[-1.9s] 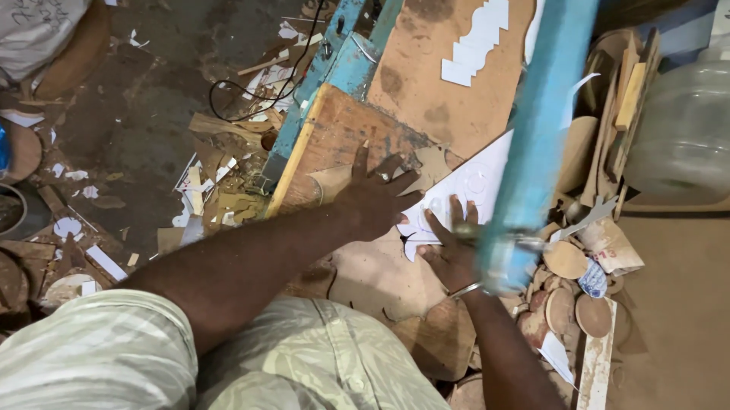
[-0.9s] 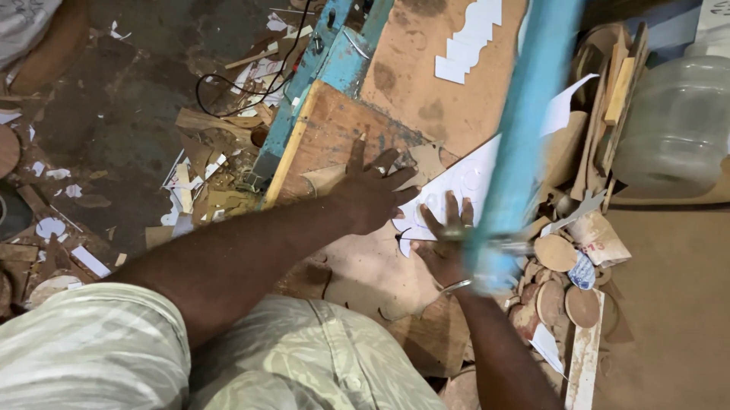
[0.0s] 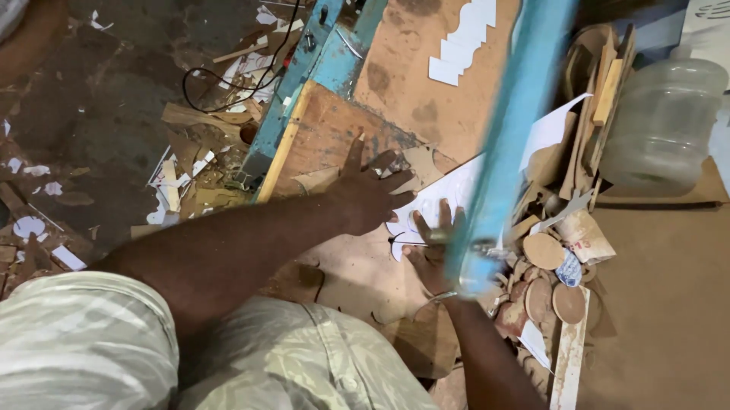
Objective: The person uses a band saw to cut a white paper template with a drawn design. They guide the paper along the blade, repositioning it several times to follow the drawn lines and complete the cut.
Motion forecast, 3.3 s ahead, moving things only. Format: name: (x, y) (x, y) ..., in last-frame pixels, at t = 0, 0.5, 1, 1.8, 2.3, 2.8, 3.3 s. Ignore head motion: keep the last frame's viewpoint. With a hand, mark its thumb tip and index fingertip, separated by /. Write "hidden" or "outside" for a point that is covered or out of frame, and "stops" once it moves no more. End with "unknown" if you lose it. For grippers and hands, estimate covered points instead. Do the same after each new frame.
white paper template with blue drawn design: (459, 194) (461, 198) (466, 201) (456, 203) (510, 231) (579, 315) (635, 398)
left hand: (394, 221)/(412, 195) (393, 217)/(414, 196) (395, 219)/(415, 200) (400, 215)/(420, 196) (367, 205)/(375, 182) (478, 394)/(498, 345) (535, 384)/(568, 356)
right hand: (402, 251)/(415, 216) (404, 250)/(418, 216) (404, 250)/(419, 220) (463, 230)/(474, 215) (504, 292)/(508, 276) (568, 358)/(551, 335) (582, 409)/(579, 356)

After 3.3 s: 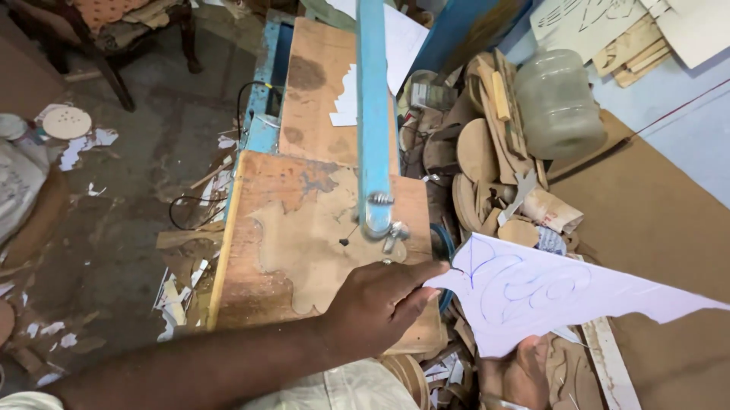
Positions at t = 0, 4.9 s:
white paper template with blue drawn design: (542, 293) (421, 347)
left hand: (433, 297)/(441, 263) (329, 300)/(319, 295)

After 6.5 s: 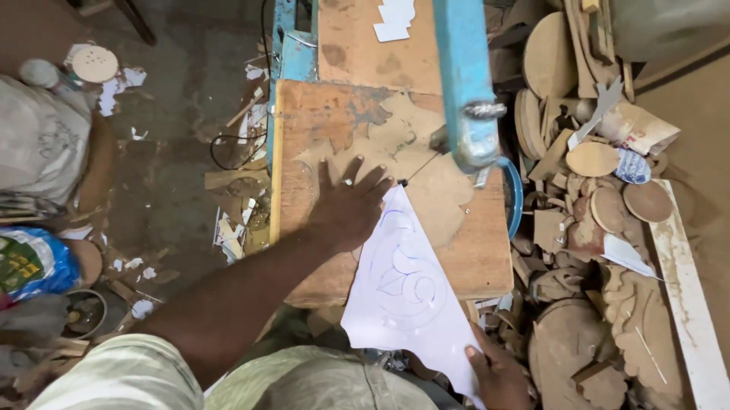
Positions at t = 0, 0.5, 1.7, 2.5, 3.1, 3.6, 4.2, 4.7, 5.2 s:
white paper template with blue drawn design: (408, 302) (399, 296) (387, 302) (384, 302) (384, 302) (383, 302) (380, 304) stops
left hand: (378, 208)/(386, 178) (391, 178)/(389, 147) (386, 183)/(385, 153) (387, 184)/(388, 154) (387, 184)/(388, 153) (387, 184)/(389, 154) stops
right hand: (469, 347)/(473, 324) (452, 349)/(456, 325) (432, 363)/(441, 345) (430, 366)/(435, 345) (431, 364)/(438, 344) (429, 365)/(433, 344) (424, 364)/(429, 346) (426, 368)/(430, 347) (422, 372)/(426, 354)

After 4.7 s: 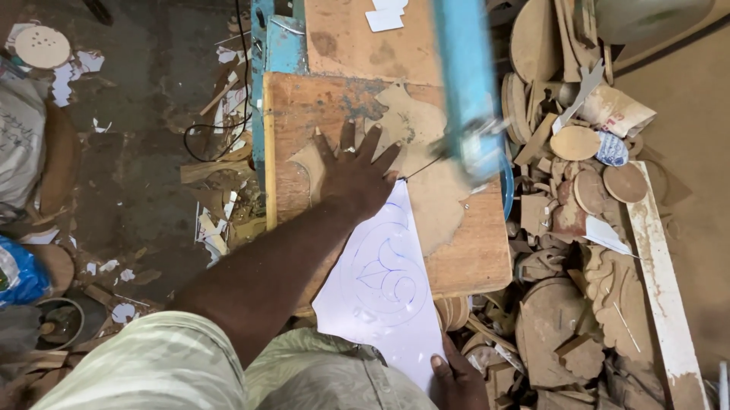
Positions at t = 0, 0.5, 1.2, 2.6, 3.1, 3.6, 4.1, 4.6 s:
white paper template with blue drawn design: (388, 295) (384, 295) (376, 297) stops
left hand: (396, 175)/(396, 145) (397, 175)/(397, 145) (401, 174)/(402, 144) (406, 169)/(412, 140) stops
right hand: (433, 355)/(435, 334) (430, 359)/(431, 341) (424, 365)/(427, 349) (414, 371)/(417, 354) (412, 367)/(414, 349) (412, 366)/(415, 345) (415, 366)/(418, 351) (417, 365)/(421, 346)

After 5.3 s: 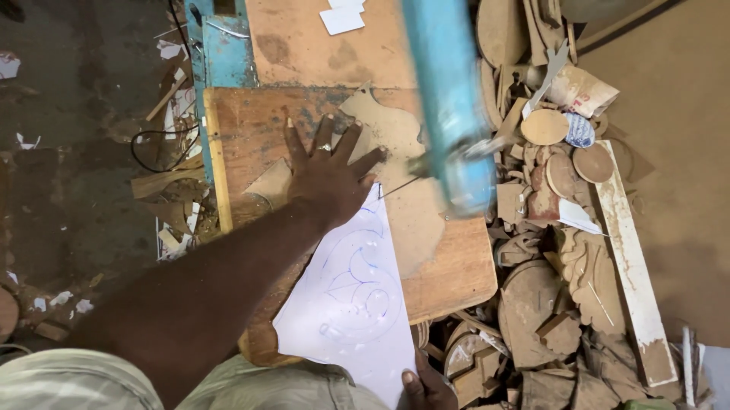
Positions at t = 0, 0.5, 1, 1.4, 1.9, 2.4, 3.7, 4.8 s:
white paper template with blue drawn design: (356, 310) (359, 309) (365, 308) (376, 306) (388, 302) (399, 297) (432, 272) (429, 266)
left hand: (372, 176)/(380, 149) (370, 176)/(377, 150) (371, 175)/(378, 150) (369, 174)/(376, 150) (366, 176)/(372, 149) (361, 175)/(371, 145) (362, 180)/(368, 143) (356, 182)/(356, 142)
right hand: (409, 365)/(412, 348) (412, 363)/(418, 343) (420, 357)/(425, 337) (430, 350)/(431, 328) (443, 337)/(443, 314) (456, 319)/(472, 293) (484, 270)/(512, 232) (486, 260)/(491, 233)

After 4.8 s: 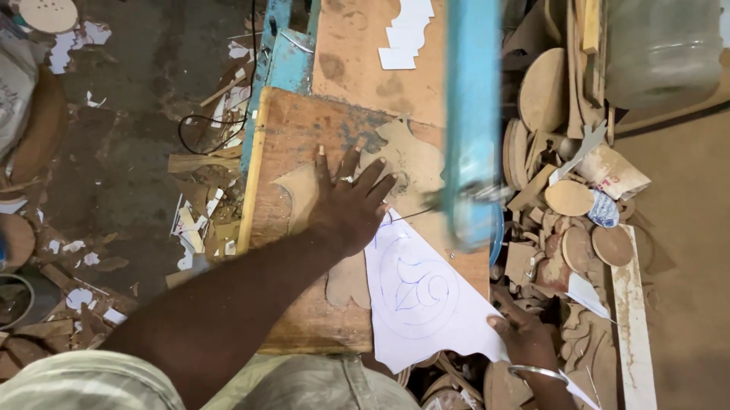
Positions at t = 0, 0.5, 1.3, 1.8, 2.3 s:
white paper template with blue drawn design: (431, 307) (400, 314) (358, 312) (355, 310) (357, 305)
left hand: (383, 208)/(391, 173) (385, 205)/(399, 176) (391, 201)/(404, 173) (397, 197)/(409, 172) (400, 192)/(408, 165)
right hand: (489, 317)/(499, 293) (452, 349)/(464, 327) (396, 380)/(407, 359) (389, 379)/(405, 364) (388, 375)/(403, 353)

